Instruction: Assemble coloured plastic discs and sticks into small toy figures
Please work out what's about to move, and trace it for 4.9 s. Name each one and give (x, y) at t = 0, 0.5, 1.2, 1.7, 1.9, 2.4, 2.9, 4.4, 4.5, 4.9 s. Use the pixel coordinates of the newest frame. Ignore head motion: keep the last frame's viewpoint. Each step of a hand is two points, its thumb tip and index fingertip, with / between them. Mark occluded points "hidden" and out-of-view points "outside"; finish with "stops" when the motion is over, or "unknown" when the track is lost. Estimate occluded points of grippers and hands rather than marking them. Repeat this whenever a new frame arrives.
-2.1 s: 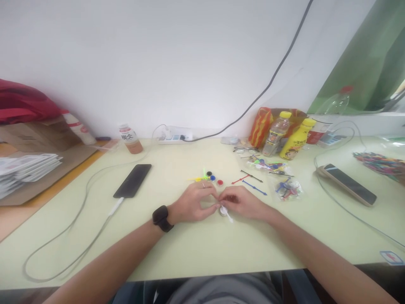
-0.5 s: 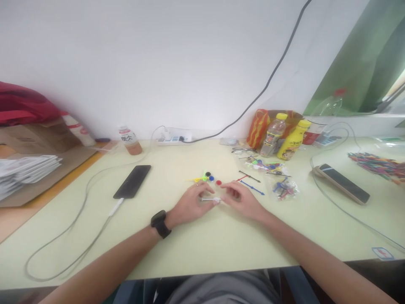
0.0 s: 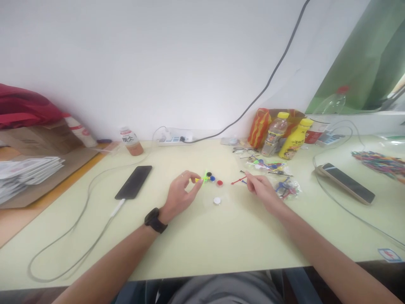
white disc with arrow stick: (217, 201) (217, 201) (217, 201) (217, 201) (217, 201) (217, 201) (217, 201) (217, 201) (217, 201) (218, 190)
red plastic disc: (220, 182) (220, 182) (220, 182) (220, 182) (220, 182) (220, 182) (224, 182) (233, 180) stops
red arrow stick: (239, 181) (239, 181) (249, 171) (242, 172) (235, 175) (231, 183) (235, 182) (227, 205) (227, 205) (224, 192)
right hand: (245, 174)/(252, 192) (245, 182)/(239, 183) (248, 173)/(242, 170) (244, 174)/(242, 174) (240, 178)/(239, 178) (236, 186)/(231, 187) (240, 184)/(234, 185) (233, 204)/(239, 198) (233, 203)/(238, 198) (231, 193)/(235, 194)

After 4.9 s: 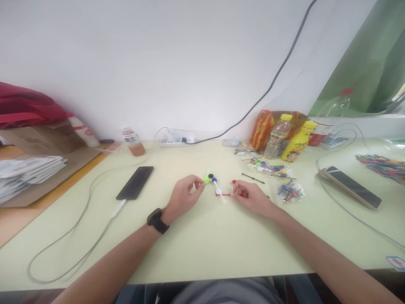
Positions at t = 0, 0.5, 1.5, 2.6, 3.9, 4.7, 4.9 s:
white disc with arrow stick: (219, 192) (222, 182) stops
red plastic disc: (234, 182) (234, 182) (238, 186) (219, 200) stops
red arrow stick: (227, 194) (234, 184) (247, 186) (221, 200) stops
left hand: (203, 184)/(203, 187) (204, 186)/(204, 188) (211, 197)/(210, 199) (218, 204)/(219, 202) (218, 206)/(218, 207) (213, 196)/(215, 192) (211, 192)/(213, 190)
right hand: (232, 195)/(237, 197) (244, 186)/(243, 189) (253, 189)/(257, 192) (226, 200)/(221, 203) (225, 202)/(223, 208) (233, 190)/(232, 191) (237, 186)/(251, 216)

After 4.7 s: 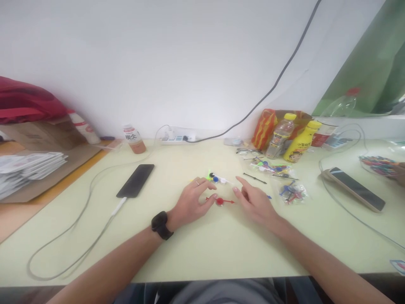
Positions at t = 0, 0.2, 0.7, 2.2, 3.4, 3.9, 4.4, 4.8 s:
blue plastic disc: (216, 179) (216, 179) (216, 179) (216, 179) (216, 179) (226, 183) (239, 199) (240, 216)
blue arrow stick: (267, 196) (267, 196) (267, 196) (238, 186) (230, 184) (238, 183) (248, 193) (248, 207)
left hand: (215, 196)/(216, 191) (212, 191)/(215, 189) (209, 188)/(211, 186) stops
right hand: (234, 189)/(233, 190) (239, 186)/(253, 216) (256, 171)/(260, 184) (245, 187)/(239, 189) (240, 191)/(230, 191) (250, 186)/(245, 190) (259, 186)/(265, 191) (255, 192)/(262, 199)

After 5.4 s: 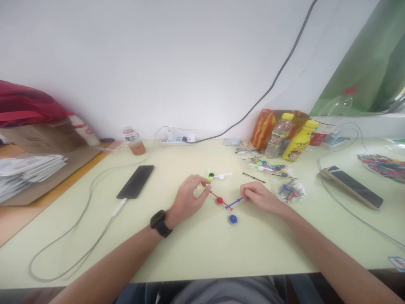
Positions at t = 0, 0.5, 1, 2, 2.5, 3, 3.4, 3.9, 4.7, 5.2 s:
red plastic disc: (219, 200) (219, 200) (221, 181) stops
red arrow stick: (220, 200) (220, 201) (221, 181) stops
blue plastic disc: (233, 219) (233, 219) (233, 219) (228, 212) (223, 209) (221, 207) (222, 206) stops
blue arrow stick: (234, 203) (230, 201) (233, 186) (226, 210) (225, 207) (217, 206) (222, 205) stops
left hand: (208, 187)/(210, 186) (209, 187)/(210, 186) (216, 200)/(219, 192) (227, 220)/(224, 207) (224, 213)/(226, 212) (221, 209)/(224, 208) (220, 208)/(219, 210) (220, 211)/(221, 208) (217, 202)/(222, 198) (223, 213)/(227, 206)
right hand: (247, 194)/(250, 201) (244, 196)/(242, 203) (247, 188)/(243, 192) (235, 206)/(235, 211) (228, 208)/(227, 211) (226, 207)/(224, 210) (230, 206)/(223, 211) (229, 208)/(223, 209) (232, 195)/(230, 198) (230, 204)/(219, 195)

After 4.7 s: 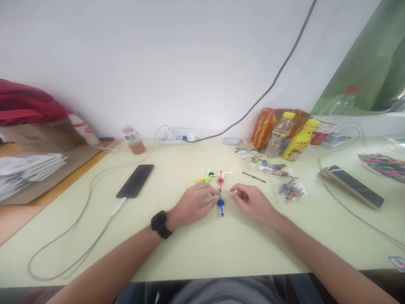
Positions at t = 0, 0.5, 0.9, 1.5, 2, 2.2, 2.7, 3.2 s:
left hand: (217, 201)/(222, 198) (223, 213)/(227, 205) (223, 214)/(227, 205) (217, 201)/(223, 190) (223, 208)/(228, 203) (223, 209)/(226, 206) (221, 210)/(220, 206) (216, 200)/(218, 194)
right hand: (232, 194)/(230, 198) (230, 203)/(219, 195) (230, 196)/(222, 188) (236, 184)/(239, 198) (228, 199)/(228, 199) (226, 207)/(223, 205) (225, 208)/(225, 209) (225, 201)/(225, 193)

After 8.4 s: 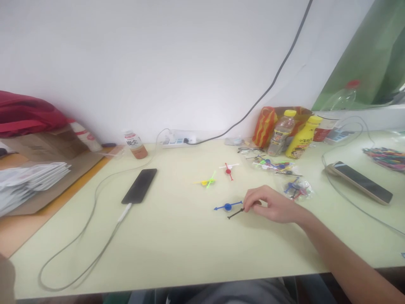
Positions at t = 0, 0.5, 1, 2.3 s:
black plastic disc: (256, 203) (256, 203) (233, 200) (224, 203)
black arrow stick: (238, 212) (249, 185) (230, 198) (221, 202)
right hand: (254, 208)/(249, 216) (258, 190)/(255, 192) (244, 207)/(237, 202) (225, 202)/(228, 199)

